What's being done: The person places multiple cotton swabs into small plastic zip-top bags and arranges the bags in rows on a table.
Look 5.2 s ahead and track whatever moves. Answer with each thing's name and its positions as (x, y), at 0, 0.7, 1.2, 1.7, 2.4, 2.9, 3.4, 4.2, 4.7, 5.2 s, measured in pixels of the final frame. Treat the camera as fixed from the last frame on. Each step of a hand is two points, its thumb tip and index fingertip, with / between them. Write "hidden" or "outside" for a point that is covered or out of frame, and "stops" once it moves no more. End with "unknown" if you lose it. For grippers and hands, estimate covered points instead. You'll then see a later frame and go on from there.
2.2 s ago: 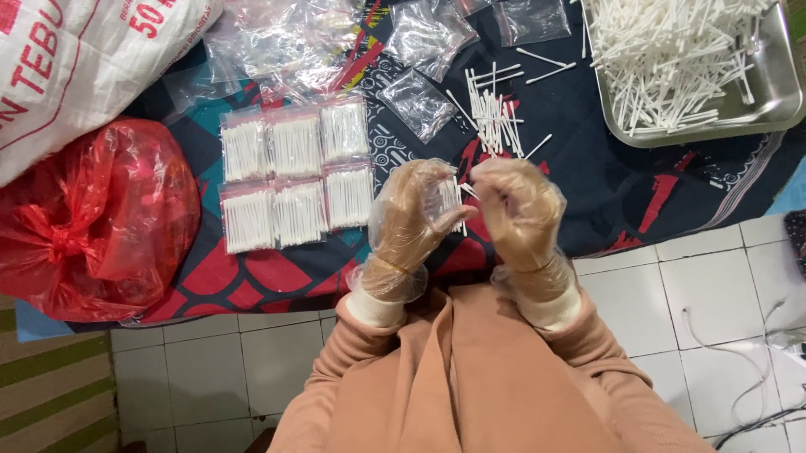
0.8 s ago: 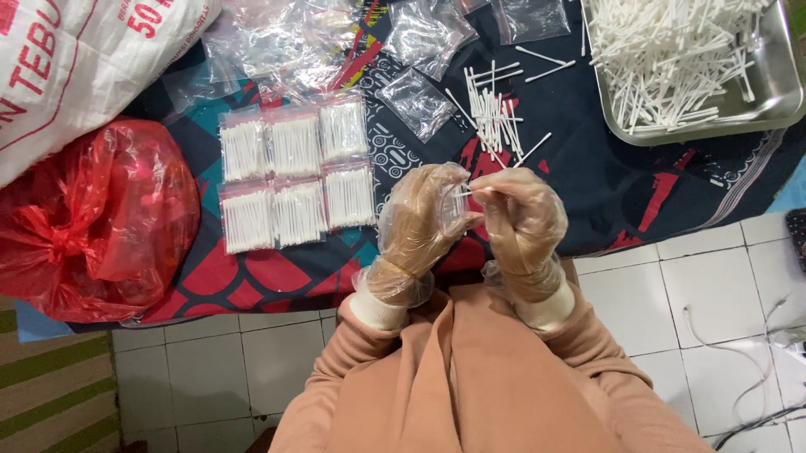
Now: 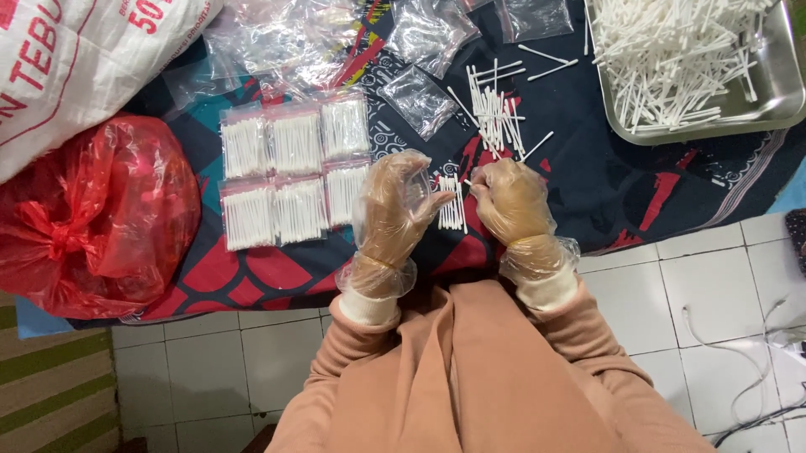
small clear zip-top bag: (417, 191) (445, 199) (438, 198) (417, 192) (435, 198) (445, 203) (432, 195) (415, 193) (443, 204) (431, 199)
white cotton swab: (471, 184) (483, 190) (454, 182) hidden hidden hidden hidden hidden hidden hidden
white cotton swab: hidden hidden hidden hidden (485, 188) (464, 190) hidden hidden hidden hidden
white cotton swab: hidden hidden hidden hidden hidden hidden hidden (474, 169) (459, 194) hidden
left hand: (460, 193)/(425, 159) (486, 209)/(462, 172) (472, 201)/(451, 177) (459, 194)/(429, 168) (474, 204)/(450, 178) (484, 209)/(462, 179) (466, 202)/(445, 179) (458, 194)/(428, 168) (480, 209)/(458, 184) (469, 206)/(443, 184)
right hand: (477, 189)/(480, 191) (504, 181)/(526, 181) (463, 179)/(455, 178) (457, 206)/(471, 195) (490, 168)/(503, 141) (474, 184)/(485, 185) (460, 180)/(456, 183) (481, 178)/(477, 142) (470, 193)/(481, 188) (464, 179)/(460, 177)

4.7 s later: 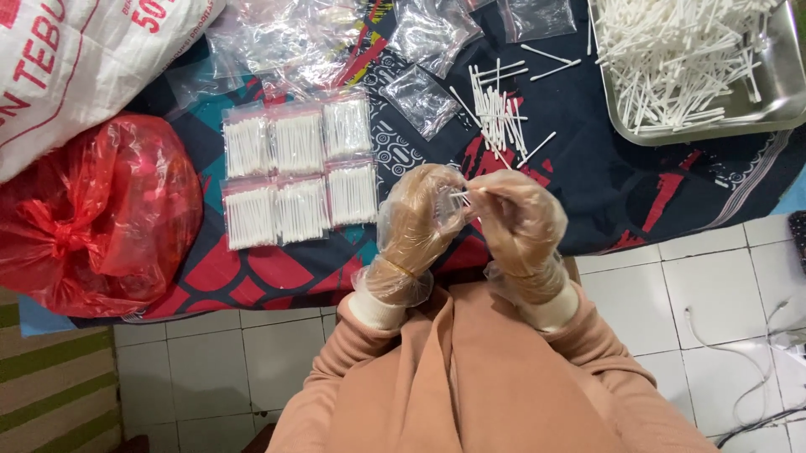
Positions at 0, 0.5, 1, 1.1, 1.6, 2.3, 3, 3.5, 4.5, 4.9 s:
small clear zip-top bag: (446, 204) (434, 198) (416, 191) (417, 191) (442, 201) (422, 195) (423, 198) (443, 207) (412, 197) (416, 197)
white cotton swab: hidden hidden hidden hidden hidden hidden (476, 172) (453, 194) hidden hidden
left hand: (482, 209)/(461, 183) (471, 206)/(446, 184) (457, 195)/(427, 168) (459, 193)/(427, 166) (483, 208)/(459, 178) (460, 200)/(437, 178) (464, 205)/(436, 181) (474, 210)/(456, 183) (454, 201)/(427, 176) (457, 201)/(429, 176)
right hand: (473, 192)/(484, 188) (468, 178)/(463, 177) (467, 194)/(471, 190) (472, 194)/(470, 188) (487, 186)/(498, 187) (465, 177)/(462, 177) (484, 182)/(479, 147) (457, 192)/(468, 191) (444, 197)/(455, 196) (470, 188)/(471, 183)

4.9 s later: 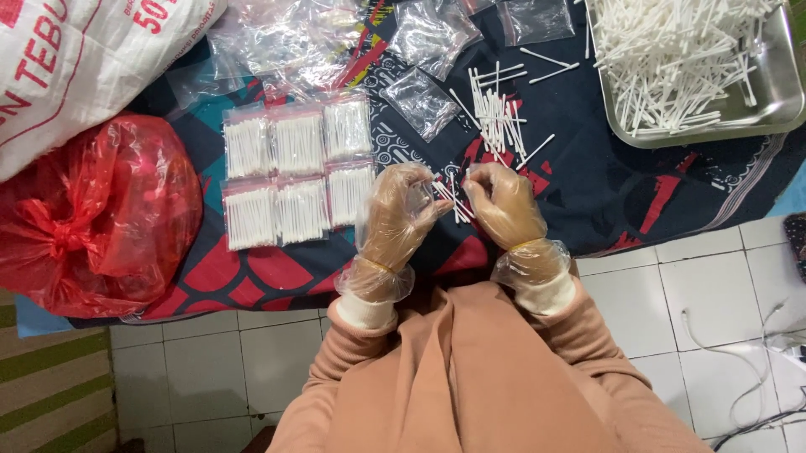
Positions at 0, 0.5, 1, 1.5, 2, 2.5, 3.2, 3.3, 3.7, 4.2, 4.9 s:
small clear zip-top bag: (417, 198) (443, 205) (430, 200) (419, 195) (431, 201) (435, 206) (409, 198) (410, 199) (428, 202) (429, 203) (410, 196)
white cotton swab: (467, 176) (454, 203) hidden hidden hidden hidden hidden hidden hidden hidden hidden
white cotton swab: hidden hidden hidden (449, 181) (471, 193) hidden hidden hidden hidden hidden hidden
white cotton swab: hidden hidden hidden hidden hidden hidden (446, 189) (449, 185) (473, 192) hidden hidden
left hand: (457, 202)/(429, 177) (479, 211)/(457, 186) (465, 205)/(446, 182) (458, 198)/(432, 176) (468, 203)/(441, 176) (465, 204)/(443, 182) (448, 198)/(419, 177) (449, 199)/(421, 178) (466, 208)/(440, 181) (453, 194)/(433, 180) (449, 196)/(420, 174)
right hand: (469, 189)/(470, 184) (463, 189)/(479, 187) (461, 174)/(463, 171) (453, 192)/(461, 191) (478, 170)/(486, 165) (444, 198)/(447, 201) (451, 199)/(459, 195) (457, 195)/(457, 191) (493, 173)/(501, 173) (445, 194)/(443, 195) (456, 193)/(456, 189)

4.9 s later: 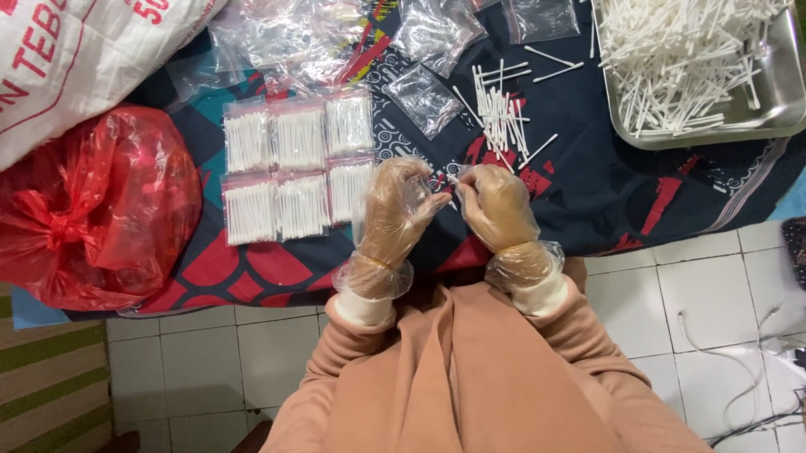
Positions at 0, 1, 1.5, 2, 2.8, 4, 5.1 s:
small clear zip-top bag: (416, 193) (429, 198) (422, 195) (443, 200) stops
white cotton swab: hidden (458, 197) (447, 192) (479, 195) hidden hidden hidden
white cotton swab: (539, 150) (539, 150) (539, 150) (539, 150) hidden (475, 159) (525, 175)
left hand: (455, 193)/(426, 171) (469, 201)/(444, 176) (461, 191)/(433, 170) (484, 207)/(455, 177) (486, 204)/(458, 172) (482, 203)/(461, 175) (483, 206)/(460, 179)
right hand: (460, 191)/(461, 186) (468, 174)/(467, 176) (457, 200)/(463, 195) (500, 185)/(512, 185) (529, 159)/(529, 150) (495, 174)/(498, 170) (551, 183)/(550, 173)

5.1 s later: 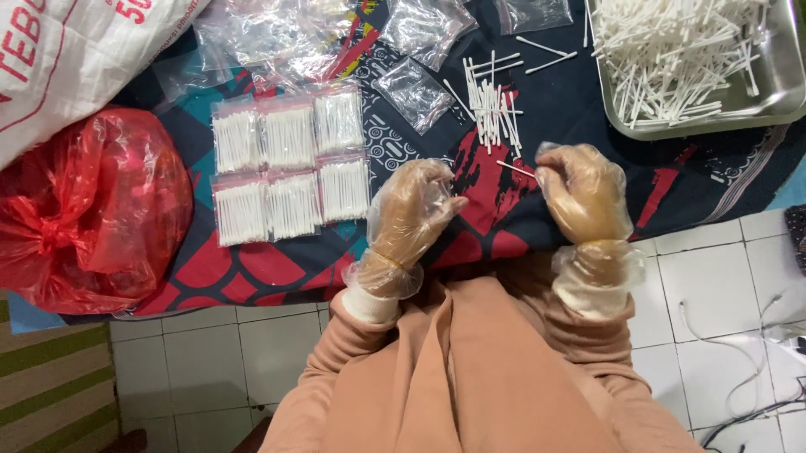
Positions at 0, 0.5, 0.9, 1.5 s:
white cotton swab: (516, 169) (507, 161) (471, 195) hidden
left hand: (474, 201)/(450, 174) (465, 191)/(450, 158) (483, 208)/(464, 176) (473, 210)/(455, 178)
right hand: (543, 175)/(542, 166) (529, 174)/(529, 174) (492, 187)/(493, 191) (450, 202)/(452, 197)

